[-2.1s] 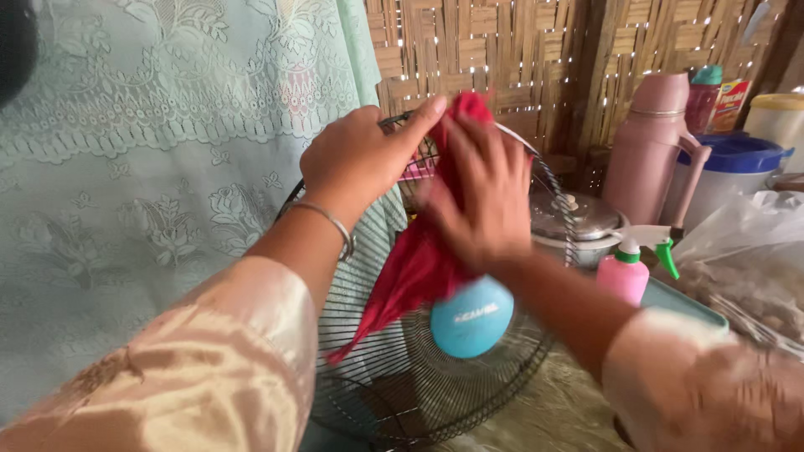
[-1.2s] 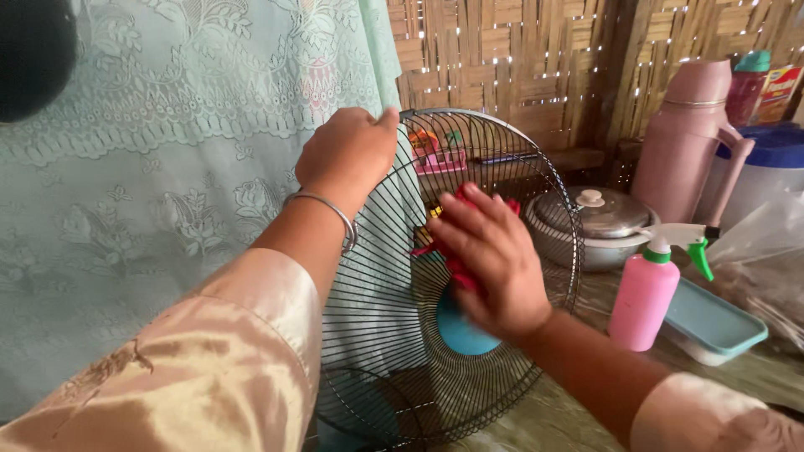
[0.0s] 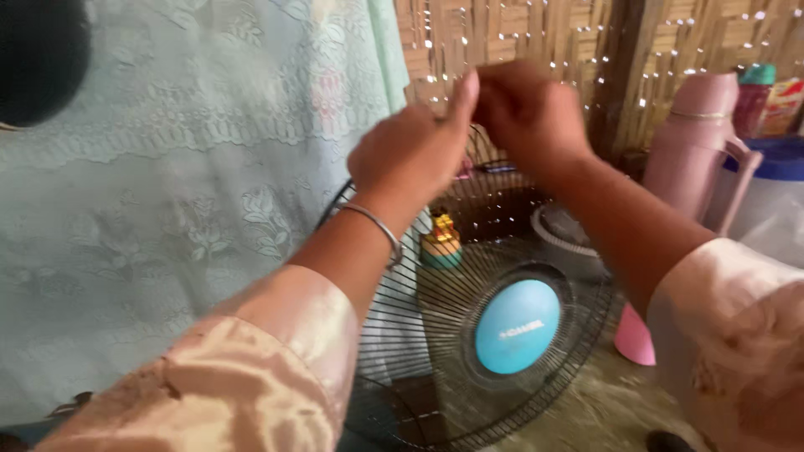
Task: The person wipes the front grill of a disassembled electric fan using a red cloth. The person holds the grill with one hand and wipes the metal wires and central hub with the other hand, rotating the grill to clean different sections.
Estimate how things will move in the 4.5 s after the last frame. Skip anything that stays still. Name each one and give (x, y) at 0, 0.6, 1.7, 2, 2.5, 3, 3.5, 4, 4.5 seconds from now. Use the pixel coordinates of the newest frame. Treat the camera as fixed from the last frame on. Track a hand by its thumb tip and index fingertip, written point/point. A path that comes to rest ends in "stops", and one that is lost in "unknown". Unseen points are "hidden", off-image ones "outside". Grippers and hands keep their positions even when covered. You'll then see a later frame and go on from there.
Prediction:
black wire fan grill with blue hub: (471, 295) (481, 284) (461, 289) (451, 292) (442, 297) (435, 301) (444, 282) (493, 286) (497, 284)
red cloth: (487, 107) (524, 142) (514, 96) (552, 127) (599, 205) (581, 207) (588, 203) (549, 147) (524, 75)
left hand: (468, 87)/(439, 149) (459, 136)/(444, 130) (514, 191)/(424, 117) (492, 188)/(401, 136) (464, 192)/(373, 137) (439, 205)/(353, 150) (380, 209)/(341, 190) (454, 176)/(412, 185) (505, 207)/(453, 116)
right hand: (488, 101)/(483, 84) (517, 133)/(530, 116) (551, 119)/(531, 108) (581, 136)/(564, 132) (611, 210)/(604, 209) (594, 181)/(583, 190) (602, 154)/(590, 178) (516, 84)/(537, 108) (532, 31)/(524, 25)

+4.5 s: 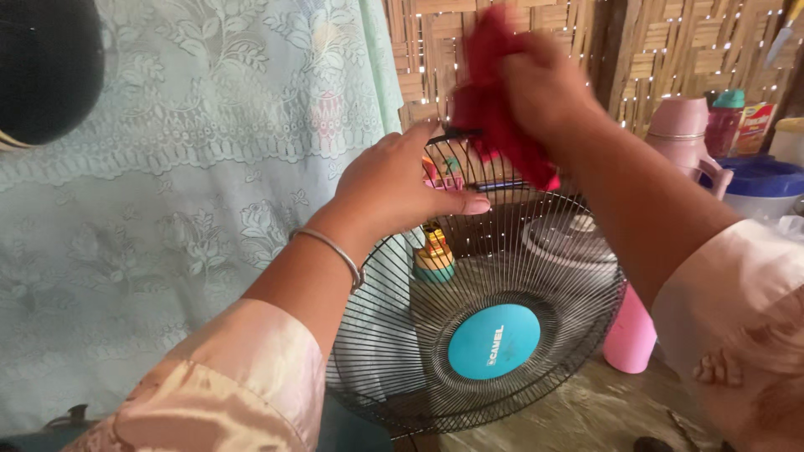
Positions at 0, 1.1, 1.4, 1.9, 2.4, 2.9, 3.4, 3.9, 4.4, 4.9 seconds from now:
black wire fan grill with blue hub: (475, 286) (456, 289) (450, 286) (432, 296) (434, 296) (430, 289) (435, 290) (436, 289) (445, 289) (441, 284)
red cloth: (496, 103) (486, 123) (509, 157) (468, 234) (458, 202) (523, 319) (481, 305) (525, 297) (504, 186) (494, 266)
left hand: (480, 216)/(434, 138) (466, 193)/(430, 140) (471, 201)/(424, 127) (417, 154)/(395, 138) (432, 155)/(408, 136) (429, 161)/(397, 141) (438, 164)/(405, 140) (433, 166)/(402, 138) (444, 167)/(417, 136) (432, 170)/(408, 139)
right hand: (501, 66)/(495, 61) (441, 167)/(431, 141) (527, 140)/(529, 143) (464, 298)/(465, 245) (444, 229)/(456, 191) (497, 358)/(511, 312) (487, 343)/(479, 297) (519, 291)/(574, 252) (507, 146)/(524, 124) (465, 287)/(485, 223)

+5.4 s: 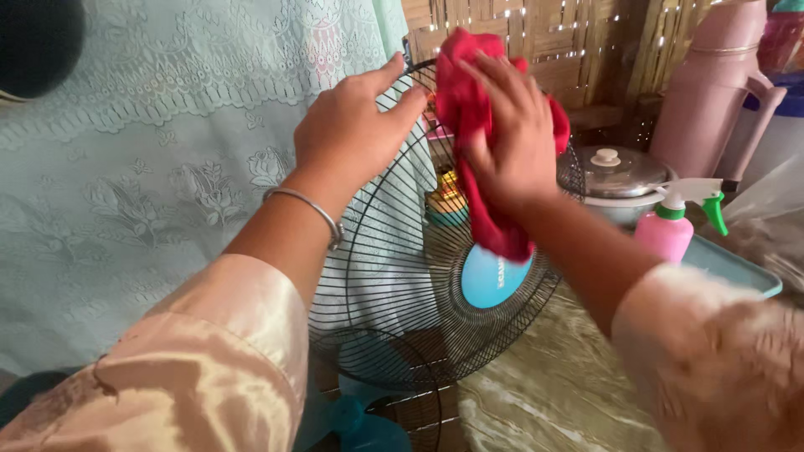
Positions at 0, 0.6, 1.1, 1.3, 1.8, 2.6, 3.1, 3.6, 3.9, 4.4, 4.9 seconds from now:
black wire fan grill with blue hub: (442, 232) (430, 233) (431, 226) (461, 196) (472, 219) (447, 238) (440, 238) (422, 239) (433, 234) (438, 235) (430, 233)
red cloth: (484, 138) (580, 192) (577, 178) (580, 118) (512, 125) (494, 144) (463, 158) (506, 205) (544, 294) (506, 131) (475, 254)
left hand: (422, 93)/(398, 57) (398, 111)/(380, 68) (319, 107)/(292, 75) (285, 97)/(213, 55) (401, 103)/(377, 71) (446, 141)/(372, 101) (419, 85)/(406, 71) (402, 96)/(386, 75) (412, 100)/(391, 69) (424, 97)/(407, 62) (405, 100)/(386, 69)
right hand: (473, 126)/(467, 65) (565, 166)/(566, 147) (598, 93)/(594, 114) (593, 23)/(614, 30) (446, 28)/(472, 32) (405, 44)/(409, 62) (464, 103)/(447, 54) (523, 311)/(512, 274) (546, 269)/(543, 245) (520, 29)/outside (485, 317)/(471, 280)

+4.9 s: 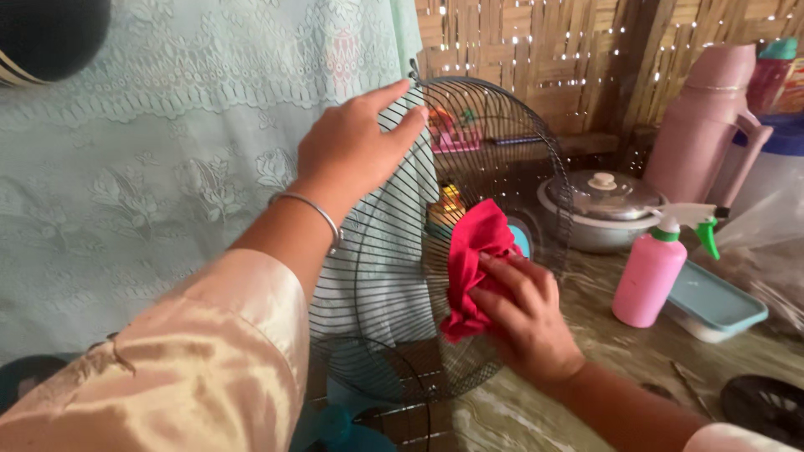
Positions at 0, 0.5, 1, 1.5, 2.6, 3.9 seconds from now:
black wire fan grill with blue hub: (437, 241) (440, 244) (441, 245) (449, 240) (454, 240) (466, 242)
red cloth: (477, 264) (579, 179) (537, 287) (528, 75) (559, 72) (520, 91)
left hand: (422, 115)/(405, 85) (426, 121)/(405, 90) (435, 117)/(412, 86) (462, 115)/(439, 77) (488, 140)/(450, 98) (487, 170)/(430, 42)
right hand: (484, 325)/(473, 289) (593, 185)/(599, 162) (501, 329)/(513, 279) (517, 66)/(516, 46) (448, 67)/(444, 47) (486, 67)/(478, 71)

